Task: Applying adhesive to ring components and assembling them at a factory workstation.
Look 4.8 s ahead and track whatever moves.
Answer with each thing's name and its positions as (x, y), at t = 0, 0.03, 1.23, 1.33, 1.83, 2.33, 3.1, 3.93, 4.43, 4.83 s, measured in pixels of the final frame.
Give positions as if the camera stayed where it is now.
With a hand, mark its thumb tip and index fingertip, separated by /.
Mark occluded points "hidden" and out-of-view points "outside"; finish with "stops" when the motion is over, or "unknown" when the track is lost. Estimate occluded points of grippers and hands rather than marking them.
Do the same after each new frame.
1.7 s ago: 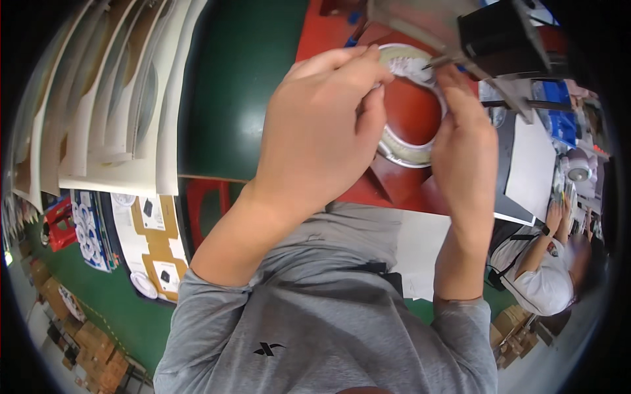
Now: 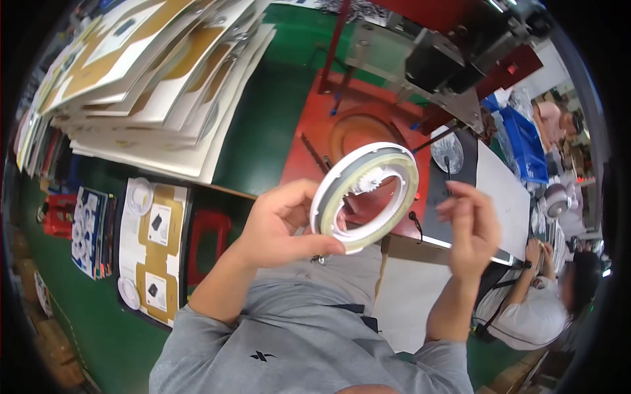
white ring assembly with gear insert: (365, 197) (364, 197) (516, 215) stops
left hand: (338, 253)/(339, 208) (337, 253)/(339, 208) outside outside outside outside unknown
right hand: (476, 201)/(467, 180) (455, 210)/(448, 187) (502, 220)/(504, 220) (501, 217)/(503, 217) (501, 220)/(502, 220) (496, 220)/(498, 220) (495, 211)/(498, 210) (495, 208)/(494, 208) (500, 201)/(501, 201) (502, 202)/(504, 204)

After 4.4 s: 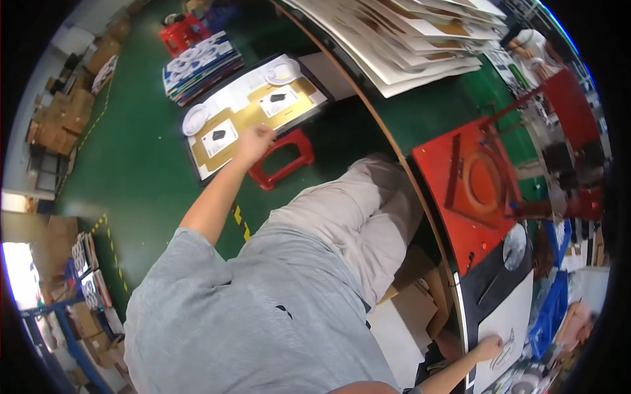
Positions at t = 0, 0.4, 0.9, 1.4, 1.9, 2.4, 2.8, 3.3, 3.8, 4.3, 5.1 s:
white plastic ring housing: (195, 119) (194, 120) (232, 115) (509, 178) (493, 182) (486, 185) stops
beige toothed gear ring: hidden hidden hidden hidden hidden outside outside (341, 135) (380, 232) (456, 257) (474, 221)
left hand: (274, 134)/(269, 134) (217, 137)/(204, 123) (231, 114)/(226, 119) (440, 162)/(468, 160) (461, 206)/(483, 185) outside outside (364, 104)/(337, 111) (377, 185)/(371, 202) (433, 219)/(445, 222) (430, 199)/(447, 184)
right hand: (499, 339)/(499, 341) (499, 343)/(497, 346) (493, 348)/(493, 350) (492, 342)/(492, 344) (488, 347)/(489, 349) (494, 342)/(492, 345) (493, 338)/(489, 342) (500, 284)/(500, 282) (358, 256)/(358, 252) (492, 270)/(465, 288) (503, 244)/(496, 223)

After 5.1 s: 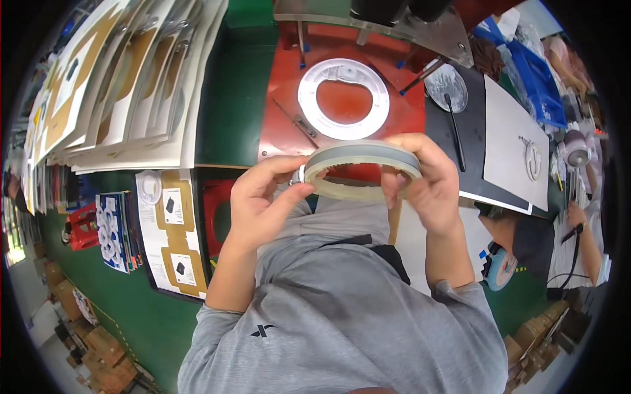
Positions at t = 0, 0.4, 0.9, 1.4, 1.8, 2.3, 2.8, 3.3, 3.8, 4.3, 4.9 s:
beige toothed gear ring: (362, 170) (373, 170) (351, 185) (344, 185) (363, 188) (385, 212) (368, 212) (378, 225) (348, 195) (348, 138) (355, 83)
black adhesive brush: (456, 133) (456, 133) (454, 121) (463, 104) (472, 119) (438, 165) (412, 174) (441, 233) (459, 119) (466, 132) (466, 132)
left hand: (309, 189)/(307, 158) (318, 188)/(319, 159) (298, 191)/(299, 166) (291, 189)/(291, 164) (295, 177)/(301, 150) (304, 178)/(320, 152) (298, 188)/(306, 161) (331, 236)/(359, 223) (282, 182)/(289, 157) (314, 133)/(307, 121) (323, 92)/(313, 96)
right hand: (410, 175)/(384, 151) (392, 181)/(400, 115) (458, 135)/(464, 137) (466, 116)/(469, 116) (484, 141)/(478, 140) (462, 186)/(460, 166) (462, 200)/(456, 179) (490, 228)/(481, 217) (463, 133)/(467, 129) (355, 161)/(358, 142) (343, 120)/(350, 108)

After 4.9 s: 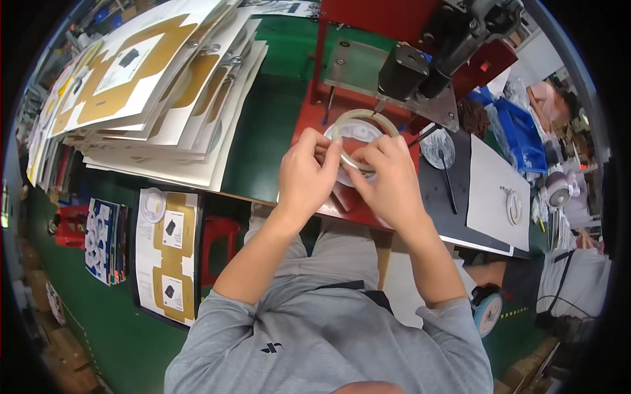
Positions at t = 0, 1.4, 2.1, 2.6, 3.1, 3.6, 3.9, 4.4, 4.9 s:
beige toothed gear ring: (366, 141) (350, 130) (354, 142) (363, 140) stops
left hand: (338, 146)/(329, 148) (358, 158)/(346, 134) (353, 166)/(343, 141) (320, 163)/(322, 145) (292, 171)/(287, 154) (293, 166)/(290, 152) (293, 169)/(290, 154) (295, 162)/(293, 147) (341, 180)/(345, 173)

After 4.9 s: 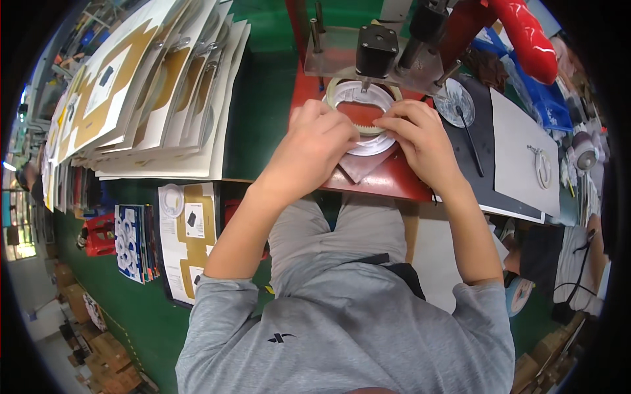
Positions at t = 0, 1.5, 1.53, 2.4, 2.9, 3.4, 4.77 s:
white plastic ring housing: (362, 118) (362, 118) (362, 118) (362, 118) (361, 121) (375, 122) (362, 161)
beige toothed gear ring: (363, 102) (371, 105) (371, 105) (370, 115) (375, 118) (388, 120) (369, 165)
left hand: (347, 146)/(350, 138) (330, 154)/(340, 139) (328, 154)/(340, 137) (334, 113)/(329, 101) (332, 111)/(338, 100) (338, 111)/(340, 100) (327, 206)/(318, 173)
right hand: (395, 133)/(383, 122) (388, 140)/(376, 128) (387, 141)/(375, 129) (371, 148)/(363, 137) (374, 120)/(379, 92) (367, 114)/(386, 85) unknown

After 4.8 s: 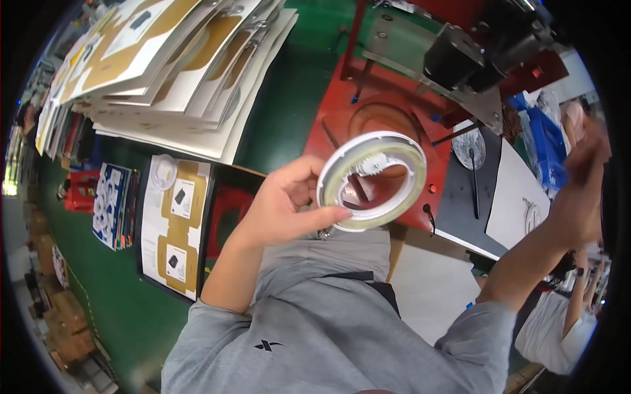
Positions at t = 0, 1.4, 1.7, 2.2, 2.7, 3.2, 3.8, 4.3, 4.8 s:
white plastic ring housing: (372, 180) (530, 221) stops
beige toothed gear ring: (375, 184) (530, 221) stops
white plastic ring housing: (164, 171) (164, 171) (164, 171) (167, 169) (199, 188) (260, 198) (385, 138) (409, 129) (409, 129)
left hand: (343, 219)/(340, 184) (335, 248)/(334, 247) (192, 199)/(185, 196) (191, 189)/(175, 171) (209, 196)/(202, 197) (238, 245)/(240, 217) (361, 181)/(373, 153) (205, 227)/(190, 221) (206, 233)/(189, 204)
right hand: (595, 135)/(581, 121) (508, 217)/(512, 218) (513, 210)/(512, 211) (513, 205)/(512, 206) (505, 219)/(507, 221) (506, 216)/(508, 217) (504, 212)/(503, 214) (510, 211)/(513, 212) (511, 206)/(512, 208)

